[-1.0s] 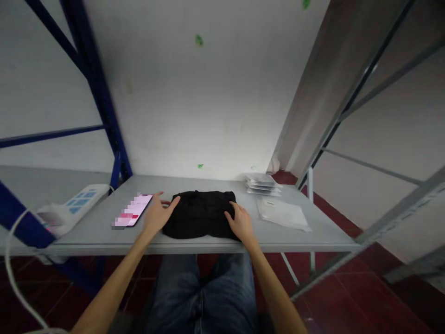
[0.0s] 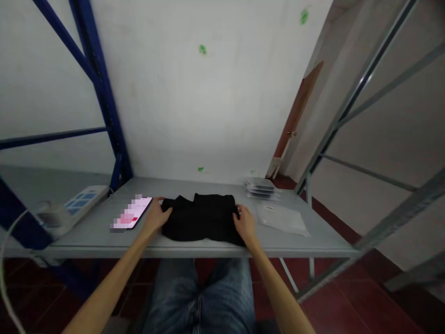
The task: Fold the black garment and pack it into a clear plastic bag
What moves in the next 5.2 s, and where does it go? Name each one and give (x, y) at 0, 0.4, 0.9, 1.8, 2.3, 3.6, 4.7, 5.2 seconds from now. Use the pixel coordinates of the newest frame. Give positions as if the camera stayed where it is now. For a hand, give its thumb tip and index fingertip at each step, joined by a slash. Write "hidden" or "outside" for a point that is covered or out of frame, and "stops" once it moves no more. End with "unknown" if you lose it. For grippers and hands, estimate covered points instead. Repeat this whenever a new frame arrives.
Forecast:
black fabric garment: (202, 219) (205, 207) (210, 211) (213, 209) (214, 202) (212, 212) (218, 213) (218, 213)
left hand: (171, 207)/(164, 199) (180, 197)/(179, 192) (179, 225)/(184, 226) (197, 211)/(201, 210) (194, 182)/(196, 183) (174, 205)/(176, 203) (194, 210)/(194, 201) (193, 211)/(193, 201)
right hand: (236, 213)/(236, 207) (238, 203)/(236, 200) (250, 233)/(242, 231) (242, 214)/(238, 212) unknown

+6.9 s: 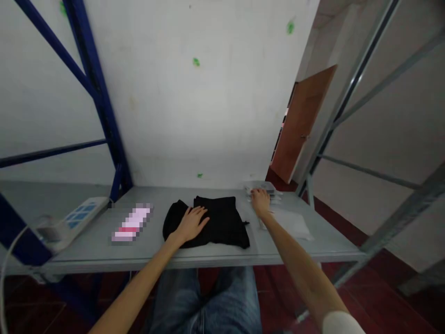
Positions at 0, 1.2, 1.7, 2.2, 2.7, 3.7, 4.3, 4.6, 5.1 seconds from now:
clear plastic zip bag: (260, 187) (209, 213) (204, 212) (214, 216) (216, 217) (219, 222) (217, 222) (215, 220) (189, 209)
left hand: (208, 218)/(209, 212) (199, 221)/(204, 213) (217, 224)/(219, 224) (192, 222)/(194, 221) (203, 227)/(206, 224) (206, 233)/(212, 220) (208, 232)/(211, 232) (202, 226)/(205, 224) (174, 208)/(173, 210)
right hand: (254, 195)/(252, 193) (231, 217)/(230, 219) (222, 222)/(220, 224) (243, 213)/(240, 216) (225, 224)/(221, 223) (226, 231)/(225, 224) (224, 239)/(217, 225) (224, 229)/(216, 221) (232, 218)/(228, 209)

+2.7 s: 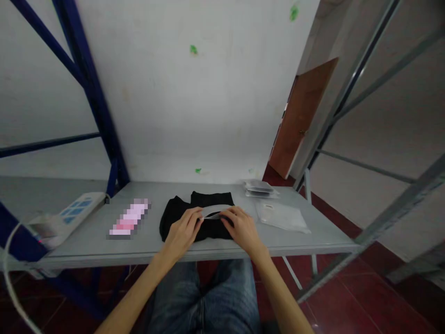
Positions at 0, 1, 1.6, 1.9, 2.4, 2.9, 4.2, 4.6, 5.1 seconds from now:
clear plastic zip bag: (214, 212) (217, 217) (215, 216) (213, 214) (187, 204) (177, 191) (210, 204) (209, 205) (211, 207)
left hand: (201, 221)/(204, 219) (204, 227)/(210, 214) (207, 226)/(209, 226) (200, 221)/(203, 219) (172, 203)/(171, 205) (157, 199)/(156, 202) (202, 219)/(209, 218) (184, 208)/(188, 206) (199, 217)/(204, 216)
right hand: (223, 218)/(219, 217) (225, 225)/(224, 218) (222, 233)/(215, 219) (223, 223)/(214, 215) (230, 212)/(226, 203) (231, 216)/(221, 207) (212, 217)/(210, 217) (236, 206)/(235, 207) unknown

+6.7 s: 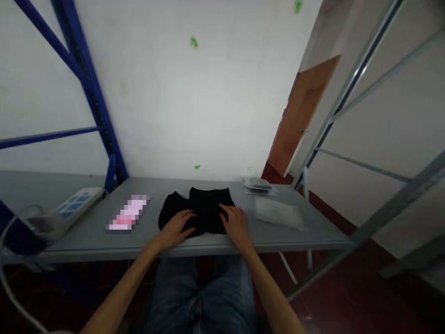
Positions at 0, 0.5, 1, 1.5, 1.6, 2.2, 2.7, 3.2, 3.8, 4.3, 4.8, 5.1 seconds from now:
black fabric garment: (218, 212) (222, 213) (195, 213) (209, 213) (209, 213) (201, 215) (205, 215) (205, 216) (206, 213) (207, 204) (202, 210) (202, 211)
left hand: (194, 229)/(197, 219) (194, 229)/(197, 219) (193, 217)/(189, 199) (199, 216)/(197, 209) (202, 214)/(200, 207) (158, 199)/(155, 196) (179, 208)/(181, 208) (183, 213)/(187, 211) (187, 214)/(189, 214) (192, 181)/(193, 181) (180, 208)/(185, 198) (172, 204)/(174, 202)
right hand: (223, 214)/(220, 205) (235, 216)/(236, 209) (204, 220)/(204, 198) (229, 214)/(226, 205) (229, 214)/(226, 206) (232, 211)/(231, 200) (240, 213)/(235, 204) (237, 220)/(234, 216) (237, 210)/(234, 208) (232, 175)/(231, 176) (209, 198)/(206, 194) (219, 206)/(214, 202)

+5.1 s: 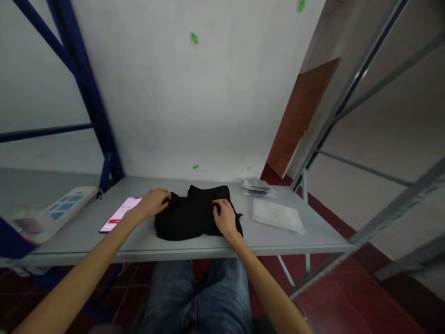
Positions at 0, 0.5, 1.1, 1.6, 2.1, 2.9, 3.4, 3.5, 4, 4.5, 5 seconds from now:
clear plastic zip bag: (256, 183) (256, 183) (256, 183) (256, 183) (255, 184) (248, 186) (215, 213) (215, 213) (214, 213) (203, 212) (205, 210)
left hand: (168, 204)/(171, 203) (182, 188)/(185, 184) (198, 206)/(199, 198) (200, 209)/(199, 199) (212, 221)/(212, 207) (223, 227)/(226, 221) (197, 223)/(202, 218) (199, 225)/(204, 220) (199, 220)/(200, 221) (193, 214)/(194, 214) (184, 206)/(184, 207)
right hand: (217, 207)/(212, 203) (210, 206)/(208, 199) (210, 214)/(216, 202) (230, 211)/(231, 200) (271, 195)/(269, 188) (254, 188)/(252, 187) (199, 229)/(195, 225) (202, 230)/(200, 229) (204, 221)/(199, 221) (216, 220)/(205, 219) (232, 205)/(228, 205)

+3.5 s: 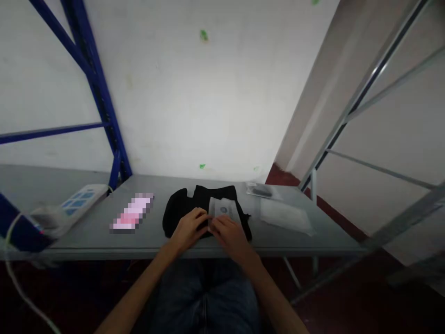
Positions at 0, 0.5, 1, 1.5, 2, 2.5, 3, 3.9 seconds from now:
clear plastic zip bag: (225, 212) (225, 213) (215, 212) (216, 210) (214, 210) (210, 218) (208, 219) (165, 177)
left hand: (207, 224)/(212, 220) (208, 219)/(209, 220) (202, 214)/(203, 214) (193, 205)/(193, 206) (194, 207)/(192, 206) (202, 225)/(208, 212) (193, 221)/(207, 213) (160, 193)/(156, 198)
right hand: (211, 229)/(208, 229) (213, 220)/(208, 221) (226, 220)/(215, 219) (242, 205)/(238, 205) (241, 203)/(240, 200) (226, 213)/(223, 212) (217, 230)/(210, 215) (234, 210)/(231, 201)

